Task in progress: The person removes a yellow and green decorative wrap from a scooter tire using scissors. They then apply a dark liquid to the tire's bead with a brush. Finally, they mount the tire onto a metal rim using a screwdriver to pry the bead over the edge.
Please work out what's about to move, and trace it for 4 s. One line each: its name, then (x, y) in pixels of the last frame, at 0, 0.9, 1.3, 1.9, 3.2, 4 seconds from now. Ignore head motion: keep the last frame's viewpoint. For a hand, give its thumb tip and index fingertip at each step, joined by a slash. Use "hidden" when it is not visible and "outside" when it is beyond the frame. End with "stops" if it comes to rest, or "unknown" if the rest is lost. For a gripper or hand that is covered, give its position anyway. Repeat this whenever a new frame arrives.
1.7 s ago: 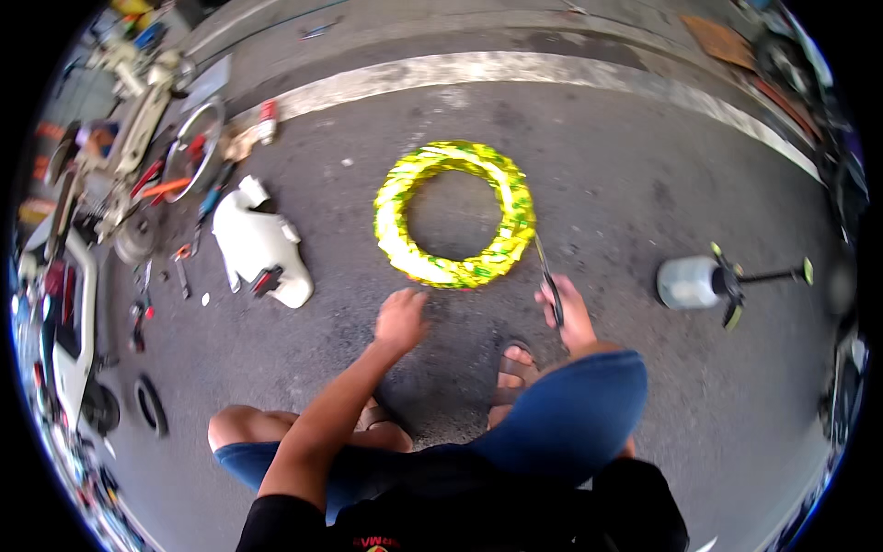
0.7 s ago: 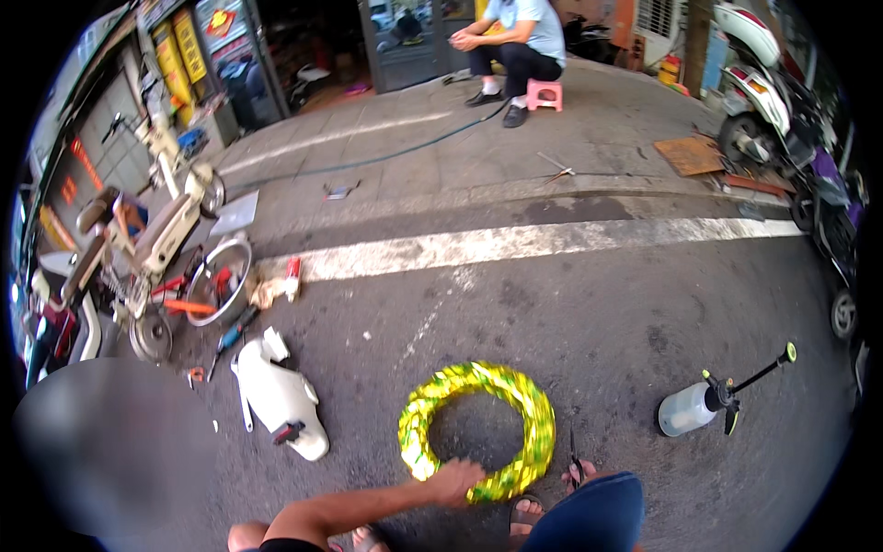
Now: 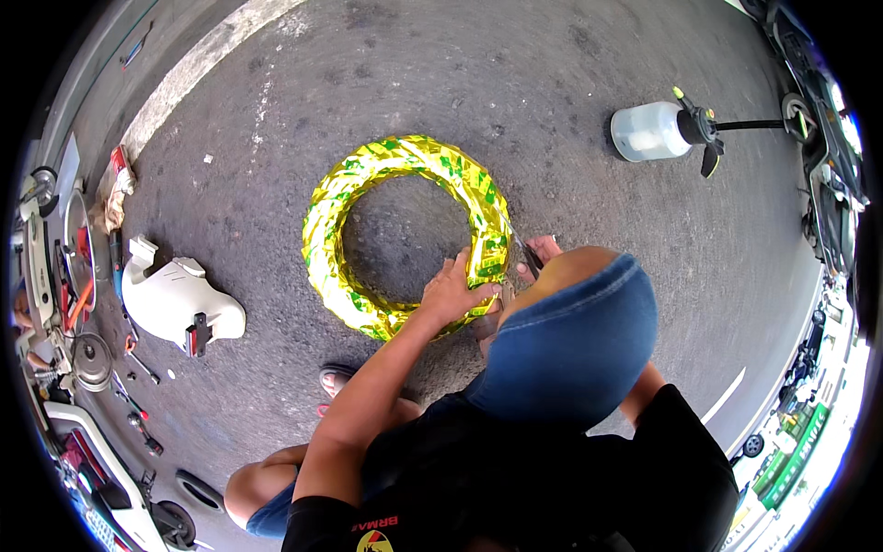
black scooter tire: (407, 237) (408, 295) (432, 282) (431, 299) (407, 286) (422, 274)
yellow and green foil wrap: (407, 237) (408, 295) (432, 282) (431, 299) (406, 284) (419, 271)
black-handled scissors: (528, 255) (554, 284) (565, 266) (529, 211) (510, 247) (482, 195)
left hand: (499, 288)/(462, 245) (484, 374)/(479, 315) (547, 305)/(498, 262) (540, 335)/(501, 283) (498, 333)/(468, 286) (516, 286)/(474, 247)
right hand: (513, 264)/(522, 244) (537, 292)/(548, 278) (551, 259)/(561, 252) (519, 222)/(529, 204) (489, 253)/(515, 247) (471, 218)/(494, 191)

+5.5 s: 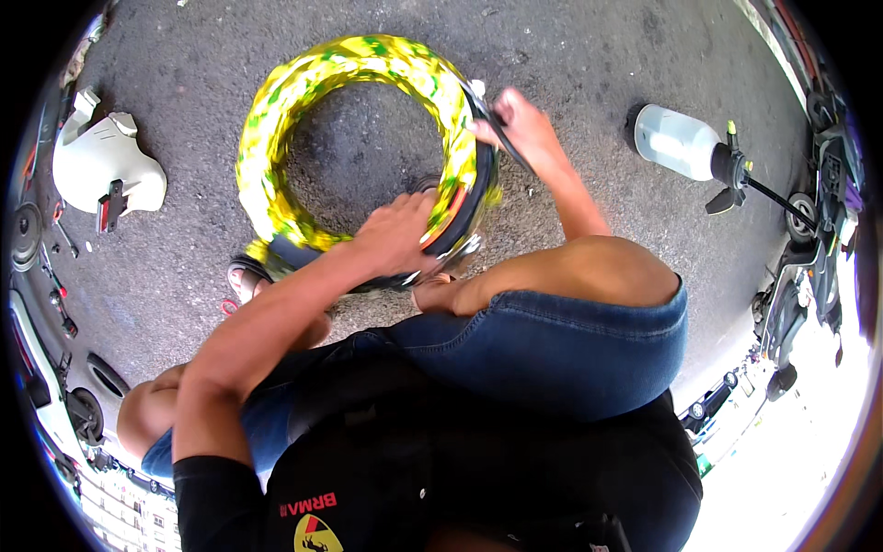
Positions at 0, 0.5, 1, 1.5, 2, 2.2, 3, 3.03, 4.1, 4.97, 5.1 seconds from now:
black scooter tire: (367, 163) (372, 148) (384, 153) (388, 148) (376, 153) (378, 160) (367, 171) (365, 173) (391, 209) (366, 157) (364, 158)
yellow and green foil wrap: (359, 149) (373, 137) (381, 139) (405, 133) (386, 137) (394, 145) (408, 141) (405, 143) (471, 211) (422, 119) (422, 120)
black-handled scissors: (497, 128) (503, 192) (508, 107) (516, 198) (486, 83) (491, 93) (497, 152) (487, 139) (489, 100) (527, 205) (529, 204)
left hand: (433, 261)/(430, 193) (470, 232)/(444, 164) (470, 243)/(451, 179) (485, 230)/(462, 164) (473, 238)/(452, 189) (451, 268)/(442, 226) (478, 246)/(440, 177) (481, 247)/(443, 177) (470, 334)/(468, 246) (490, 211)/(444, 180) (486, 212)/(439, 179)
right hand: (468, 128)/(505, 120) (477, 181)/(504, 178) (478, 112)/(517, 103) (492, 190)/(514, 190) (456, 94)/(497, 75) (475, 113)/(516, 95) (469, 157)/(510, 148) (466, 145)/(507, 135) (472, 109)/(504, 93) (511, 198)/(521, 214) (508, 195)/(519, 207)

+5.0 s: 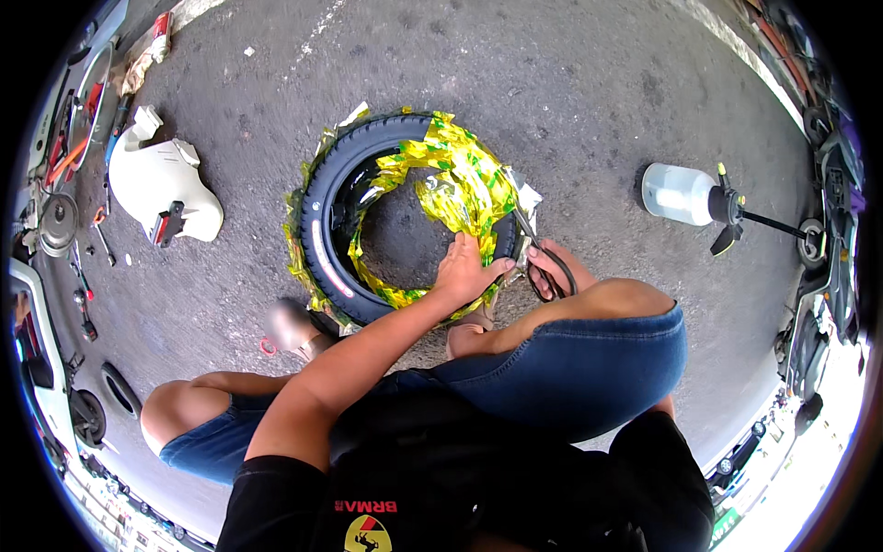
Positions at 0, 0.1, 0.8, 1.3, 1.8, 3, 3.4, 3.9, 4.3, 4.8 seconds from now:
black scooter tire: (410, 221) (407, 222) (389, 221) (401, 222) (411, 250) (269, 211) (292, 200) (267, 272) (241, 281) (323, 257)
yellow and green foil wrap: (455, 190) (455, 192) (432, 186) (434, 194) (441, 235) (191, 316) (215, 323) (204, 430) (181, 434) (271, 297)
black-handled scissors: (541, 258) (543, 257) (504, 221) (485, 167) (575, 151) (555, 222) stops
left hand: (511, 265)/(472, 242) (508, 267)/(468, 242) (496, 263)/(458, 236) (511, 268)/(468, 232) (491, 287)/(474, 264) (196, 108)/(269, 64) (123, 150)/(105, 95) (184, 227)/(156, 143) (136, 165)/(151, 148) (263, 175)/(267, 157)
right hand: (528, 252)/(537, 267) (526, 249)/(534, 261) (479, 221)/(510, 211) (459, 171)/(486, 147) (567, 186)/(575, 179) (248, 33)/(221, 7) outside (222, 64)/(244, 51) (189, 77)/(217, 60) (312, 154)/(326, 156)

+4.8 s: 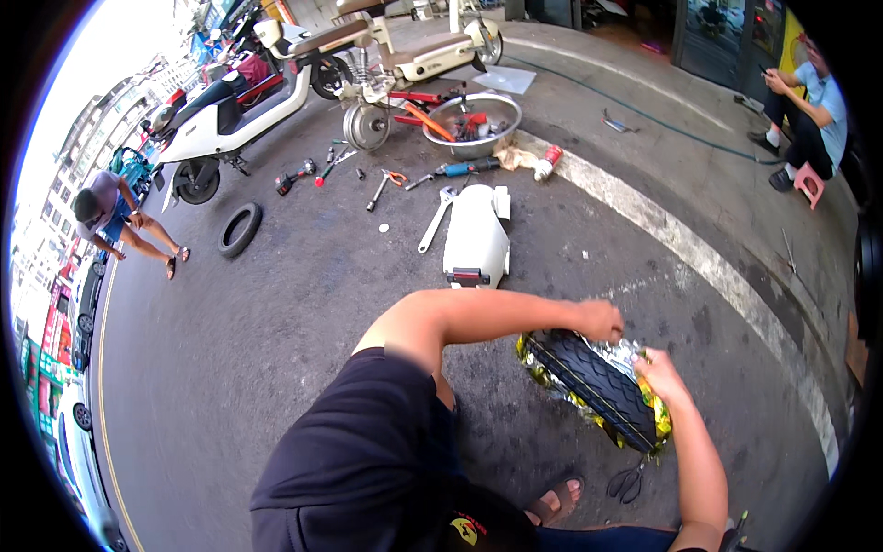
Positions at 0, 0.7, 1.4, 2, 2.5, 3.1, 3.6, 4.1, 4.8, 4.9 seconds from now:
black scooter tire: (593, 386) (644, 333) (585, 324) (585, 281) (560, 306) (560, 309) (557, 317) (578, 301) (585, 324) (574, 322)
yellow and green foil wrap: (614, 379) (637, 356) (589, 385) (636, 389) (669, 394) (656, 397) stops
small black tire spacer: hidden hidden hidden (614, 301) (585, 330) (565, 330) hidden hidden hidden hidden
bunch of black tire spacers: hidden hidden hidden hidden hidden hidden hidden (608, 266) (601, 309) (598, 327)
left hand: (620, 340)/(617, 333) (629, 302)/(654, 294) (607, 289)/(598, 248) (583, 253)/(578, 203) (578, 268)/(564, 227) (604, 288)/(595, 245) (592, 291)/(585, 246) (587, 247)/(576, 223) (593, 297)/(591, 251) (585, 293)/(587, 250)
right hand: (637, 353)/(634, 357) (677, 312)/(674, 309) (604, 380)/(611, 374) (689, 419)/(694, 424) (708, 375)/(708, 369) (617, 344)/(626, 326) (550, 356)/(557, 344) (603, 320)/(626, 305) (611, 292)/(610, 289) (608, 303)/(600, 305)

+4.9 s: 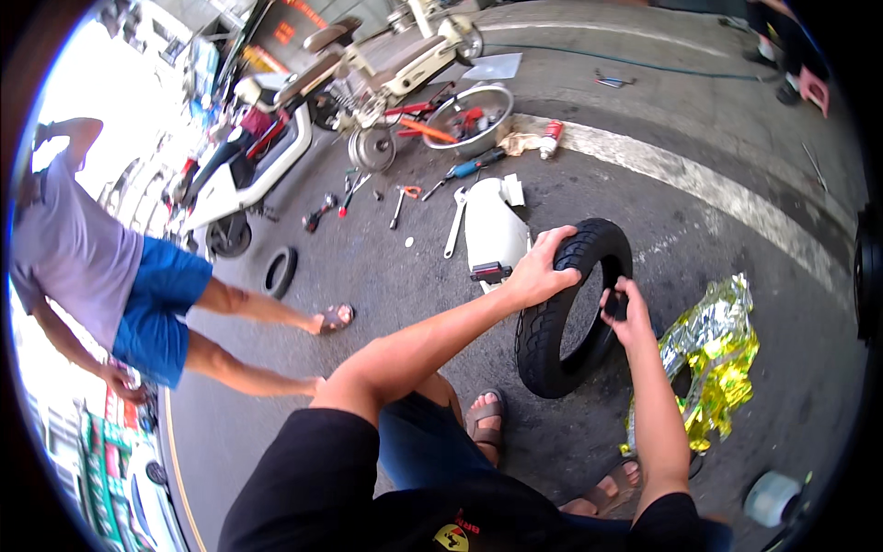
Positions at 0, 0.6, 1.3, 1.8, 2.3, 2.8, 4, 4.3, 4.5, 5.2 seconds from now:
black scooter tire: (574, 308) (584, 328) (576, 330) (602, 353) (602, 355) (592, 366) (382, 291) (387, 354) (395, 348) hidden
bunch of black tire spacers: (615, 305) (598, 342) (596, 341) hidden hidden hidden (567, 368) (568, 359) (554, 356) (531, 318)
left hand: (578, 277)/(573, 230) (589, 329)/(610, 279) (571, 335)/(601, 291) (589, 378)/(631, 340) (588, 380)/(633, 342) (580, 391)/(630, 355) (322, 295)/(322, 277) (341, 379)/(356, 374) (400, 391)/(416, 396) (524, 325)/(541, 335)
right hand: (620, 278)/(613, 282) (621, 310)/(597, 301) (589, 301)/(584, 287) (569, 326)/(564, 313) (561, 322)/(551, 309) (560, 330)/(549, 316) (568, 345)/(565, 336) (566, 333)/(563, 329) (549, 331)/(549, 328) (523, 313)/(533, 309)

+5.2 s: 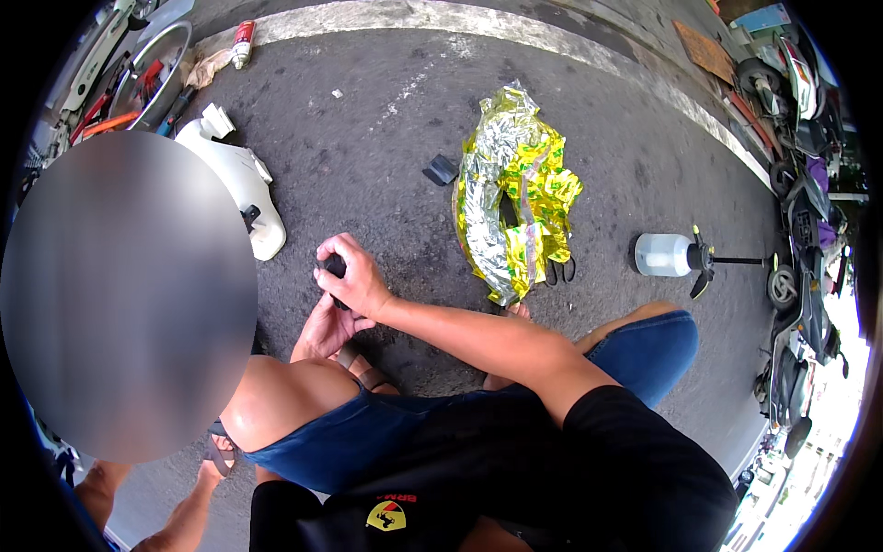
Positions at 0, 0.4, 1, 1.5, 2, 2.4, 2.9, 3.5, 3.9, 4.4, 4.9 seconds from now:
yellow and green foil wrap: (515, 193) (515, 193) (515, 193) (515, 193) (511, 196) (516, 214) (452, 244) (405, 323) (397, 299) (415, 311) outside
small black tire spacer: (440, 170) (440, 170) (395, 221) (355, 335) (329, 291) (369, 308) (324, 346) (316, 316) hidden hidden hidden
bunch of black tire spacers: (334, 273) (346, 294) (342, 335) (366, 334) (341, 303) (370, 308) (343, 316) (319, 289) hidden hidden hidden
left hand: (331, 283)/(356, 277) (347, 287)/(349, 280) (338, 327)/(338, 320) (357, 332)/(362, 308) (336, 302)/(335, 288) (360, 308)/(371, 293) (355, 306)/(363, 274) (296, 283)/(289, 259) (348, 350)/(313, 296) (295, 240)/(287, 221) unknown
right hand: (321, 275)/(329, 260) (355, 296)/(346, 271) (399, 228)/(406, 219) (355, 335)/(359, 323) (480, 242)/(476, 196) (480, 270)/(468, 260) (391, 244)/(360, 196) (402, 314)/(378, 296) (387, 371)/(336, 359) (316, 260)/(302, 227) unknown

